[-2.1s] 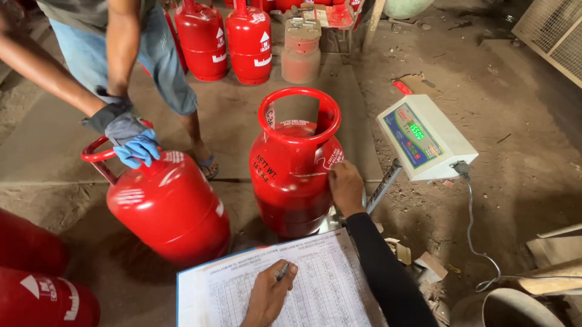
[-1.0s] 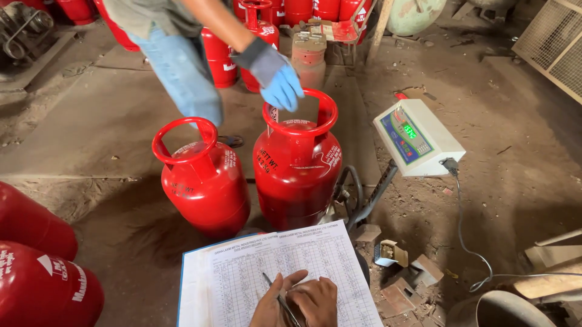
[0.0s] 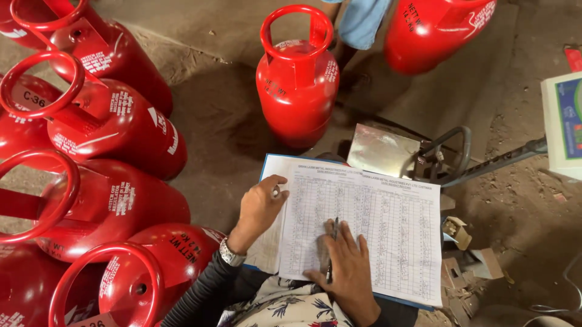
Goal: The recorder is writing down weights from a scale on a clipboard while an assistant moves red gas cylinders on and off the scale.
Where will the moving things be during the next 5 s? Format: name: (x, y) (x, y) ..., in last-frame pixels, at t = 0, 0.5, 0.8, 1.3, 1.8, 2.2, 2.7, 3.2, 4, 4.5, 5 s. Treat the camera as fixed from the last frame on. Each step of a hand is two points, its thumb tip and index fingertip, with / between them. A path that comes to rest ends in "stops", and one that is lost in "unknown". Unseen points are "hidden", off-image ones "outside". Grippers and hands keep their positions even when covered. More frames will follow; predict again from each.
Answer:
dark ballpoint pen: (332, 250) (391, 274) (431, 297) (393, 252) (463, 250) (464, 249) (468, 250) (461, 252) (452, 242) (438, 232) (382, 205)
small white chalk stick: (276, 192) (280, 195) (284, 196) hidden hidden hidden hidden hidden (438, 61) (389, 187) hidden
blue record folder with white log sheets: (346, 229) (350, 230) (356, 229) (353, 222) (350, 217) (351, 215) (354, 216) (346, 225) (350, 210) (355, 204) (358, 205)
left hand: (287, 193)/(283, 182) (289, 202)/(287, 185) (295, 202)/(294, 184) (372, 218)/(375, 191) (380, 225)/(381, 198) (381, 224)/(383, 199) (383, 225)/(385, 199) (422, 171)/(425, 136) (454, 67)/(459, 45) (397, 166)/(407, 171) (395, 207)/(403, 221)
right hand: (306, 268)/(324, 237) (378, 253)/(395, 240) (399, 279)/(438, 277) (388, 249)/(386, 231) (449, 233)/(447, 235) (451, 233)/(445, 237) (454, 235)/(450, 239) (450, 235)/(443, 238) (439, 232)/(439, 230) (433, 220)/(436, 216) (404, 223)/(411, 216)

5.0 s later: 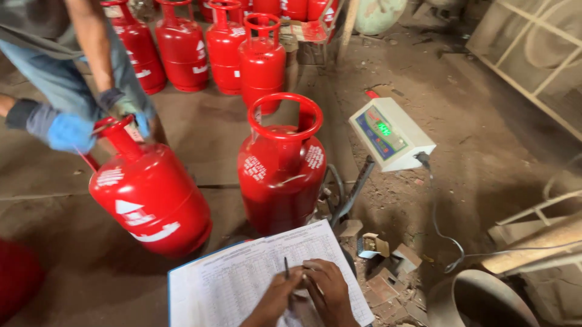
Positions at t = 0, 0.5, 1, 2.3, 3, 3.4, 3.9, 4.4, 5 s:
dark ballpoint pen: (287, 272) (270, 264) (277, 267) (375, 322) (314, 313) (353, 320) (389, 321) (372, 314) (385, 314)
small white chalk stick: hidden hidden hidden (259, 305) (262, 277) (269, 284) hidden hidden hidden
blue record folder with white log sheets: (266, 287) (281, 276) (270, 287) (275, 300) (274, 300) (278, 300) (274, 302) (266, 303) (268, 299)
left hand: (297, 268)/(311, 276) (280, 258)/(284, 262) (287, 261)/(290, 273) (263, 280)/(270, 285) (280, 267)/(284, 263) (289, 271)/(291, 276) (247, 284)/(249, 289) (256, 303)/(238, 278) (271, 307)/(259, 289)
right hand: (306, 280)/(307, 271) (325, 214)/(324, 206) (310, 163)/(311, 163) (359, 326)/(372, 306) outside (338, 317)/(340, 312) (373, 317)/(379, 311) (358, 303)/(355, 298) (368, 303)/(367, 308)

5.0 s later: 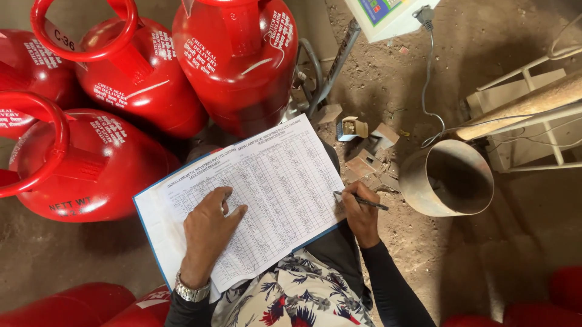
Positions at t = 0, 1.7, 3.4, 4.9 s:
dark ballpoint pen: (362, 201) hidden (252, 167) hidden
blue record folder with white log sheets: (241, 200) (285, 184) (243, 195) hidden
right hand: (346, 192)/(345, 197) (258, 228)/(253, 210) (291, 164)/(291, 159) unknown

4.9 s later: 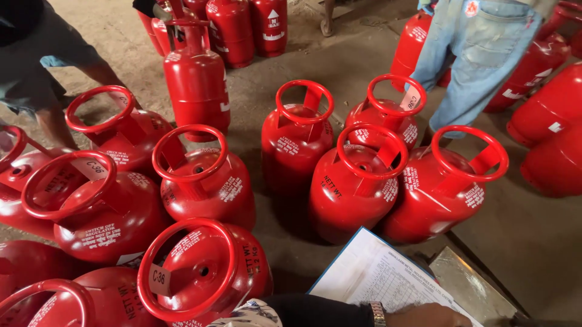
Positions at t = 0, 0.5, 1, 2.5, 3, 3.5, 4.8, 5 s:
dark ballpoint pen: hidden (467, 324) (462, 321) outside outside (558, 209) (453, 292) (456, 293)
small white chalk stick: hidden hidden hidden hidden hidden hidden outside (575, 292)
blue record folder with white log sheets: hidden (402, 287) (410, 304) (422, 326) outside (427, 322) (440, 315) (437, 318)

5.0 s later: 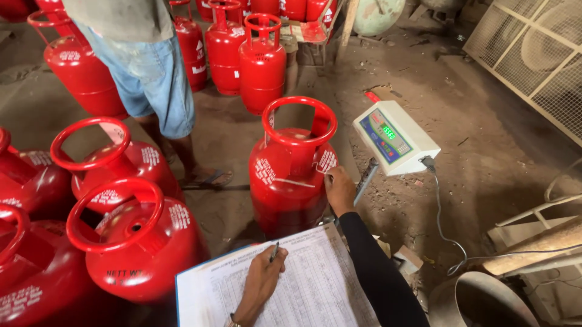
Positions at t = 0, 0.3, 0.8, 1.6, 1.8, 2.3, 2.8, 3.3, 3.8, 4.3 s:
dark ballpoint pen: (274, 253) (266, 252) (270, 306) outside outside outside outside outside (263, 302) (269, 267)
small white chalk stick: (309, 181) (300, 214) (274, 235) (232, 268) (234, 268) (236, 271) hidden hidden hidden (308, 253)
blue record folder with white log sheets: (276, 289) (269, 307) (268, 304) (273, 298) (272, 296) (273, 295) (274, 297) (273, 303) stops
left hand: (283, 249)/(285, 264) (277, 252)/(283, 259) (259, 281)/(288, 282) (247, 258)/(247, 256) (250, 259)/(249, 257) (252, 261)/(250, 258) (254, 262)/(251, 260) (250, 267)/(250, 263) (266, 272)/(277, 271) (275, 260)/(280, 262)
right hand: (326, 175)/(328, 174) (301, 216)/(302, 212) (270, 314)/(267, 301) outside outside outside outside (264, 326)/outside (270, 298)/(271, 276) (308, 251)/(306, 247)

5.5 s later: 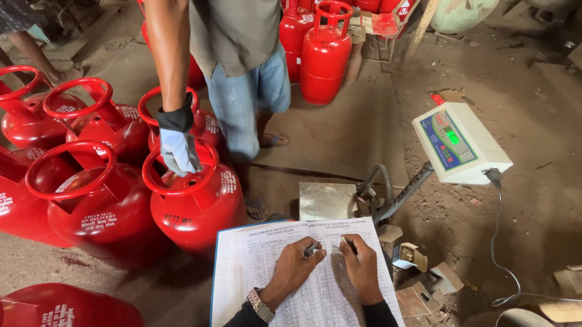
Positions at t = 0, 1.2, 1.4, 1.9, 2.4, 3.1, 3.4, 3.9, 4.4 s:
dark ballpoint pen: (311, 249) (312, 253) (311, 252) (308, 216) (327, 173) (349, 122) (331, 121) (298, 232) (301, 243)
small white chalk stick: (344, 241) (343, 244) (343, 243) (341, 238) (344, 240) (344, 242) (343, 239) (362, 212) (383, 184)
blue record folder with white log sheets: (305, 277) (302, 281) (303, 283) (303, 268) (312, 261) (319, 268) (319, 267) (307, 264) (323, 259)
left hand: (324, 252)/(318, 250) (322, 253)/(314, 261) (322, 251)/(314, 259) (322, 210)/(323, 209) (375, 138)/(378, 111) (360, 127)/(361, 115) (346, 121)/(349, 109) (310, 232)/(315, 240) (311, 244)/(312, 250)
right hand: (342, 242)/(340, 240) (342, 248)/(342, 243) (342, 247)/(343, 243) (343, 242)/(342, 238) (343, 242)/(342, 241) (342, 244)/(343, 243) (342, 242)/(341, 238) (349, 246)/(345, 238) (382, 188)/(384, 184)

